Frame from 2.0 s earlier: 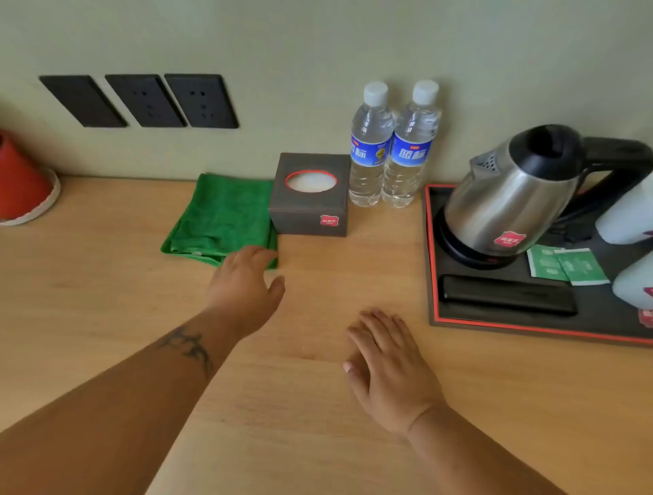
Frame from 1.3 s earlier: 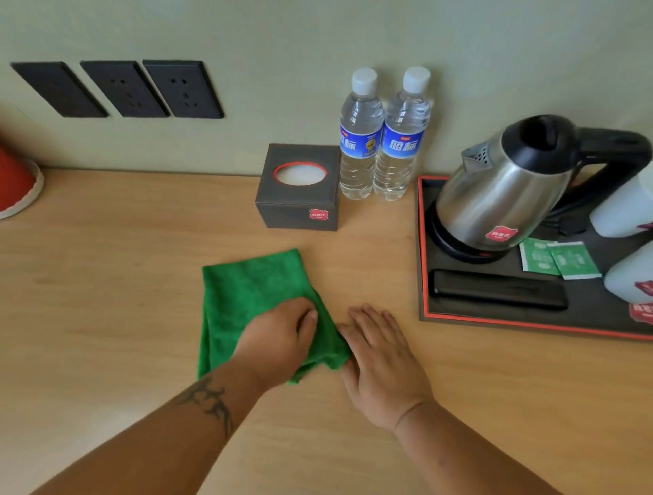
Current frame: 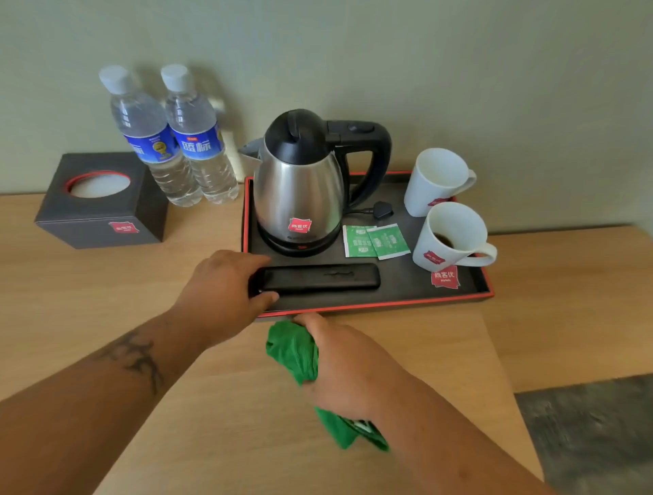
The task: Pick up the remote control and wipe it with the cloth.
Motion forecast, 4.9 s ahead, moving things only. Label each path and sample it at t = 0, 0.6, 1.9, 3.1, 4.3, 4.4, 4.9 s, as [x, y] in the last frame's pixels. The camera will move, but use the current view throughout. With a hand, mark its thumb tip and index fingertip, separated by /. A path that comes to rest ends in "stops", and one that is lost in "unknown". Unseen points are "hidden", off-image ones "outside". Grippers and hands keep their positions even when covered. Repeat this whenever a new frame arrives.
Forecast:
green cloth: [298, 355] [307, 359] [198, 326] [106, 325] [100, 344] [125, 309] [63, 365]
black remote control: [316, 278] [311, 272] [162, 322] [146, 340] [180, 300] [152, 337] [171, 311]
left hand: [275, 294]/[270, 265] [281, 298]/[291, 267] [144, 368]/[141, 325] [140, 375]/[130, 344] [138, 376]/[128, 361] [141, 374]/[133, 344] [120, 379]/[119, 351]
right hand: [304, 375]/[291, 317] [293, 385]/[325, 342] [232, 317]/[237, 299] [135, 317]/[136, 305] [147, 358]/[131, 318] [178, 318]/[169, 295] [97, 389]/[93, 352]

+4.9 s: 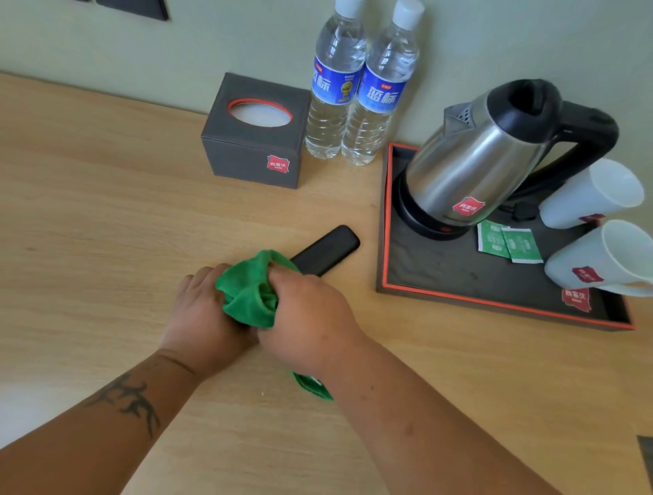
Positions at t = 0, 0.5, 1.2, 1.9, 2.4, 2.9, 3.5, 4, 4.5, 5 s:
green cloth: [253, 289] [299, 253] [379, 326] [323, 235] [324, 224] [409, 293] [305, 291] [324, 336] [392, 322] [348, 217]
black remote control: [311, 260] [284, 284] [307, 261] [295, 272] [293, 277] [249, 255] [254, 244] [267, 253] [269, 258] [280, 278]
left hand: [261, 315]/[247, 287] [259, 334]/[241, 295] [289, 294]/[283, 243] [302, 283]/[307, 258] [287, 292]/[294, 270] [233, 270]/[250, 253] [243, 255]/[256, 241] [242, 249]/[289, 260] [244, 252]/[293, 265] [260, 270]/[302, 282]
right hand: [255, 319]/[253, 283] [308, 278]/[306, 258] [372, 294]/[374, 278] [319, 273]/[317, 240] [333, 270]/[325, 236] [412, 230]/[411, 229] [314, 317]/[303, 283] [333, 302]/[348, 271] [292, 332]/[310, 315] [327, 229]/[344, 192]

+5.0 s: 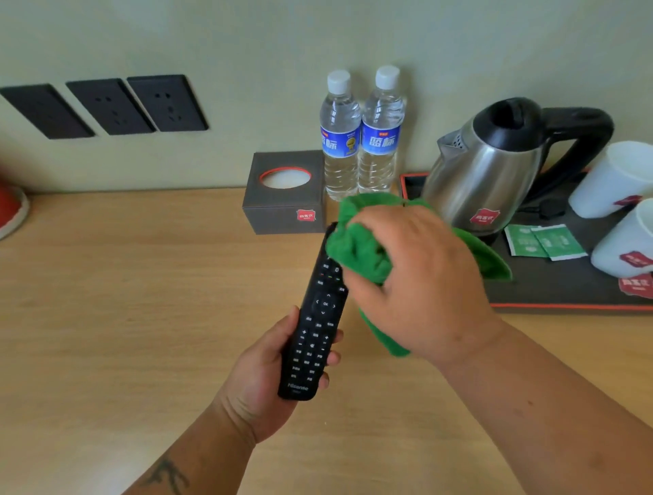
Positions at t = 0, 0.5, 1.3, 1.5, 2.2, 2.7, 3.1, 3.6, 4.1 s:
black remote control: [320, 311] [326, 323] hidden hidden hidden hidden hidden hidden outside
left hand: [303, 307]/[341, 312] [308, 315]/[350, 324] unknown
right hand: [350, 264]/[358, 231] [386, 316]/[369, 286] unknown

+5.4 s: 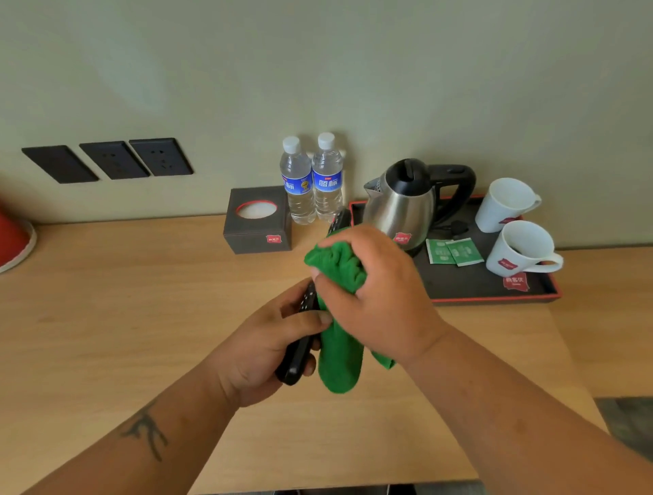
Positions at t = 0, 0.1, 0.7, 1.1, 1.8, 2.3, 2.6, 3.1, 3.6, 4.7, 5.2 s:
green cloth: [339, 332] [341, 300] [373, 272] [375, 267] [318, 391] [372, 394] [412, 338] [434, 321] [391, 323] [369, 302] [431, 300]
black remote control: [309, 301] [313, 311] [309, 285] [294, 273] [306, 270] [324, 287] [348, 302] [368, 295] [368, 286] [361, 281] [354, 267]
left hand: [334, 324]/[348, 296] [328, 331]/[347, 302] [298, 264]/[346, 281] [289, 252]/[337, 260] [283, 255]/[326, 262] [297, 266]/[329, 278] [332, 286]/[347, 305] [348, 285]/[361, 300] [348, 278]/[368, 292] [344, 272]/[362, 289] [333, 261]/[351, 274]
right hand: [319, 269]/[326, 245] [330, 244]/[340, 224] [362, 196]/[382, 196] [367, 191]/[386, 190] [280, 313]/[295, 304] [338, 339]/[351, 329] [430, 321]/[428, 288] [452, 279]/[454, 270] [396, 279]/[392, 273] [378, 288]/[378, 278] [440, 279]/[437, 276]

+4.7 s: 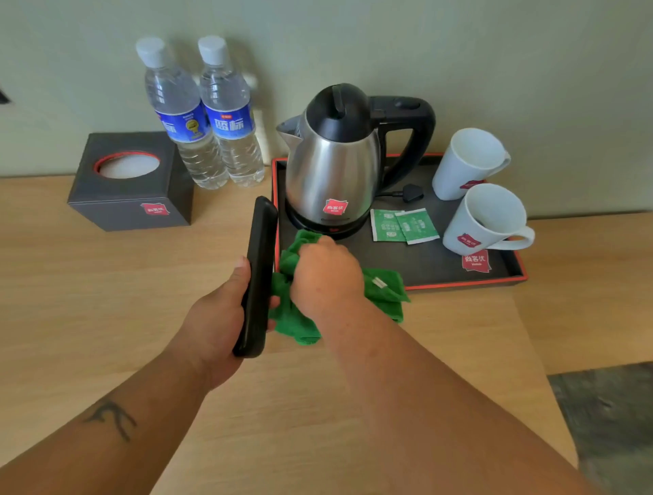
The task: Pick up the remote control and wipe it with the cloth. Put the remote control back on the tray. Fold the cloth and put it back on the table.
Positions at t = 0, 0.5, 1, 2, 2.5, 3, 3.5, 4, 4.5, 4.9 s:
green cloth: [291, 296] [370, 292] [258, 373] [275, 368] [274, 366] [277, 366] [274, 368] [237, 414] [7, 401] outside
black remote control: [257, 277] [240, 257] [245, 245] [341, 260] [356, 265] [351, 263] [346, 265] [338, 272] stops
left hand: [243, 259]/[275, 282] [224, 244]/[256, 261] [244, 256]/[236, 234] [319, 275]/[332, 235] [338, 283]/[350, 242] [327, 286]/[340, 238] [307, 271]/[306, 245] [255, 370]/[258, 369] outside unknown
right hand: [304, 277]/[305, 263] [383, 263]/[378, 260] [279, 365]/[258, 349] [283, 390]/[287, 350] [284, 387]/[290, 348] [284, 386]/[290, 348] [281, 386]/[290, 347] [239, 370]/[256, 349] [112, 344]/[109, 329] outside/[14, 347]

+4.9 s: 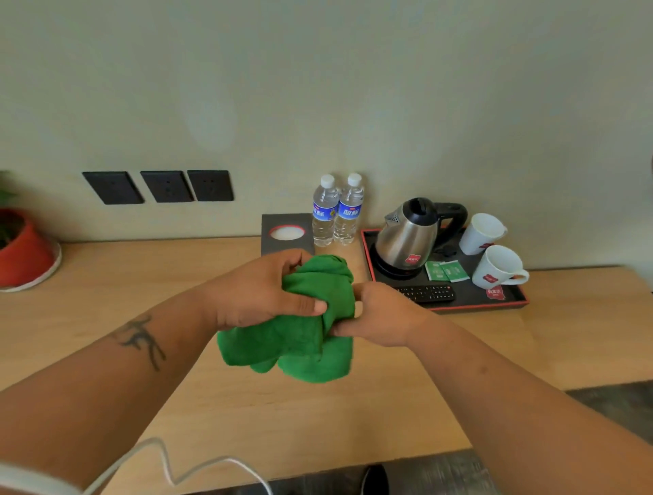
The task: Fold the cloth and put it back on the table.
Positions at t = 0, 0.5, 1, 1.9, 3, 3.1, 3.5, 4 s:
green cloth: [301, 332] [338, 307] [349, 294] [314, 242] [306, 319] [303, 324] [298, 337] [256, 324]
left hand: [325, 309]/[321, 279] [300, 302]/[269, 257] [343, 288]/[345, 288] [254, 254]/[278, 245] [333, 351]/[328, 336] [328, 357]/[327, 345] [278, 331]/[251, 330] [240, 315]/[241, 312]
right hand: [332, 333]/[329, 306] [334, 267]/[355, 279] [372, 287]/[370, 262] [331, 244]/[310, 235] [338, 333]/[344, 340] [338, 324]/[338, 328] [320, 308]/[319, 279] [275, 337]/[284, 309]

